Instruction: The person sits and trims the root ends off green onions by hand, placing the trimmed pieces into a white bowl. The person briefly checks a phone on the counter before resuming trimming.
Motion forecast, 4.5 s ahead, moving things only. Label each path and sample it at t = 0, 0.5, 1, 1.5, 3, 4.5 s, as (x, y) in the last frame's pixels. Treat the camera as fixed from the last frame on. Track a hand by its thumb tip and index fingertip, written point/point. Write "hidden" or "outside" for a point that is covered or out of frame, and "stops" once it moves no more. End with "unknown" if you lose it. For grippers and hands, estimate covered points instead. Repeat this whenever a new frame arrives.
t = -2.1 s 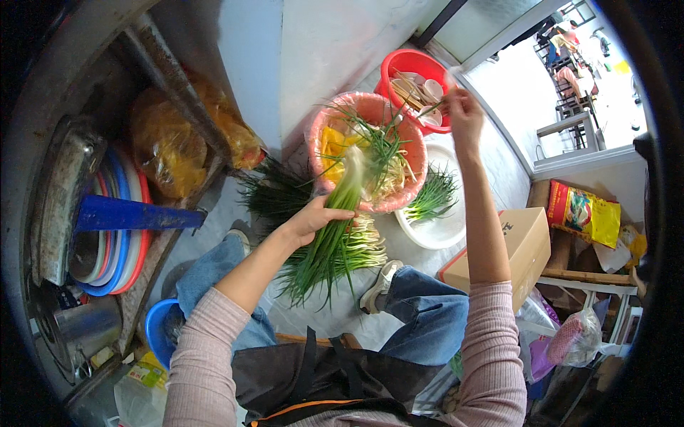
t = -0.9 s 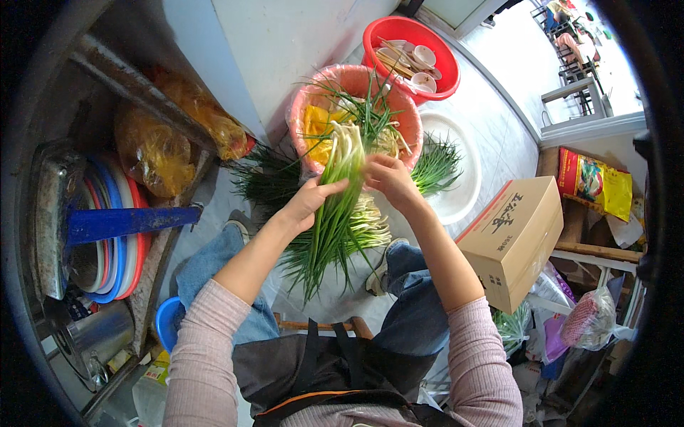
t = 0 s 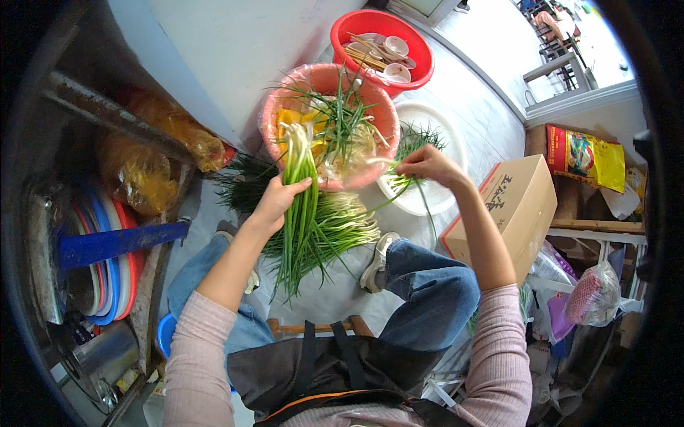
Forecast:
large bunch of green onions: (299, 194) (298, 195) (304, 196) (305, 198) (298, 196) (277, 193)
small handful of green onions: (411, 177) (445, 147) (363, 144) (338, 158) (349, 152) (376, 148)
left hand: (310, 178)/(312, 174) (307, 180)/(311, 178) (318, 185)/(319, 176) (325, 192)/(322, 178) (319, 188)/(316, 175) (291, 176)/(291, 168)
right hand: (400, 169)/(401, 173) (444, 152)/(443, 152) (371, 132)/(371, 134) (339, 147)/(336, 151) (363, 134)/(364, 144) (371, 92)/(367, 94)

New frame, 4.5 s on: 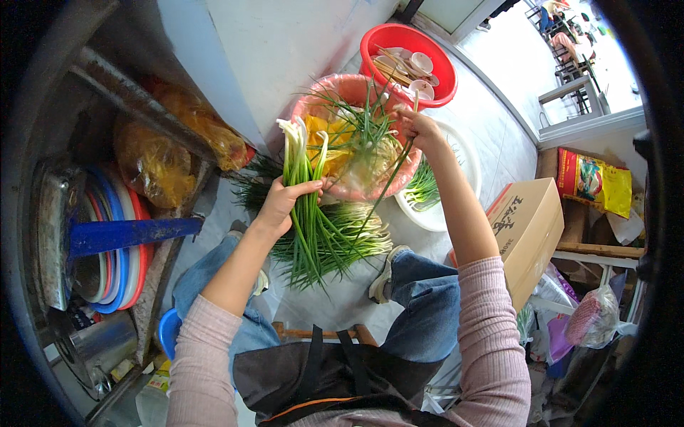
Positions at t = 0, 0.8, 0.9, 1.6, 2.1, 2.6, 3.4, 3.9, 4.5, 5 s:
large bunch of green onions: (305, 199) (325, 210) (324, 208) (321, 210) (320, 211) (334, 211) (329, 203) (329, 210) (327, 205) (328, 203)
small handful of green onions: (398, 162) (446, 188) (464, 186) (425, 183) (426, 182) hidden hidden hidden hidden hidden
small handful of green onions: hidden hidden hidden hidden hidden hidden hidden (385, 191) (448, 113) (366, 179)
left hand: (320, 183)/(320, 175) (347, 203)/(349, 193) (345, 202)/(347, 192) (336, 207)/(333, 198) (335, 204)/(334, 196) (349, 199)/(352, 192) (347, 192)/(350, 183) (348, 192)/(349, 194) (342, 191)/(346, 191) (347, 190)/(348, 183)
right hand: (399, 107)/(395, 109) (478, 153)/(471, 155) (512, 156)/(506, 158) (413, 196)/(413, 189) (407, 204)/(406, 200) (393, 156)/(390, 156) (360, 175)/(356, 184) (391, 149)/(383, 155) (463, 119)/(459, 112) (363, 161)/(357, 164)

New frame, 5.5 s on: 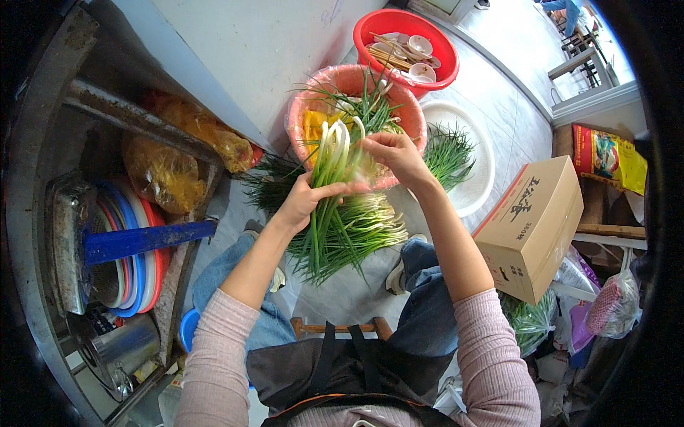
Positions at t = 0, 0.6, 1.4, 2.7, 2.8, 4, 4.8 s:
large bunch of green onions: (326, 197) (325, 198) (321, 197) (324, 198) (324, 198) (320, 198) (299, 200)
small handful of green onions: (369, 165) (373, 165) (382, 141) (375, 182) (375, 183) (374, 199) (403, 167)
left hand: (345, 185)/(347, 174) (338, 184)/(347, 179) (332, 181)/(343, 176) (338, 178)/(342, 172) (338, 178)/(342, 172) (341, 183)/(336, 177) (317, 181)/(309, 175)
right hand: (364, 142)/(360, 146) (373, 133)/(362, 136) (392, 122)/(391, 123) (365, 142)/(355, 152) (366, 142)/(355, 152) (348, 164)/(350, 167) (425, 111)/(417, 113)

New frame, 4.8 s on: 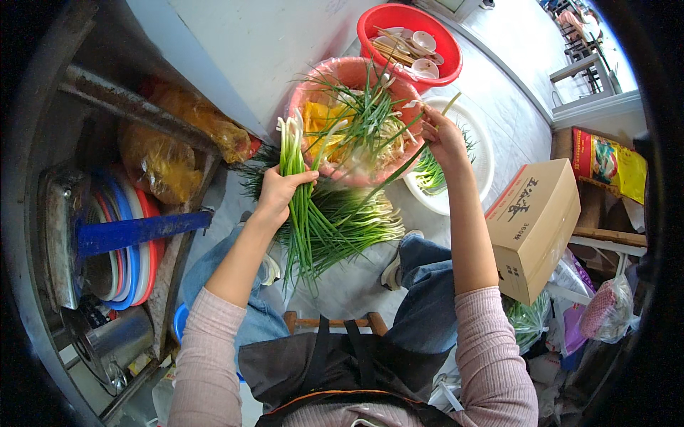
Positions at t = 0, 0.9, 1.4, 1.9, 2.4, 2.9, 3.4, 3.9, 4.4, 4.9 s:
large bunch of green onions: (298, 192) (324, 202) (319, 192) (322, 194) (317, 200) (315, 202) (313, 201) (305, 201) (296, 187) (291, 184)
small handful of green onions: (404, 162) (382, 177) (370, 172) (419, 173) (515, 131) (438, 164) hidden hidden hidden hidden
left hand: (317, 173)/(308, 167) (345, 180)/(349, 175) (338, 172)/(340, 165) (338, 174)/(341, 169) (332, 182)/(332, 176) (331, 188)/(330, 181) (333, 181)/(333, 175) (321, 177)/(322, 172) (314, 166)/(316, 159) (311, 164)/(313, 155)
right hand: (428, 107)/(420, 108) (371, 128)/(369, 138) (356, 135)/(353, 148) (435, 135)/(426, 139) (500, 122)/(499, 119) (432, 184)/(432, 178) (411, 317)/(397, 308) (392, 361)/(390, 349) unknown

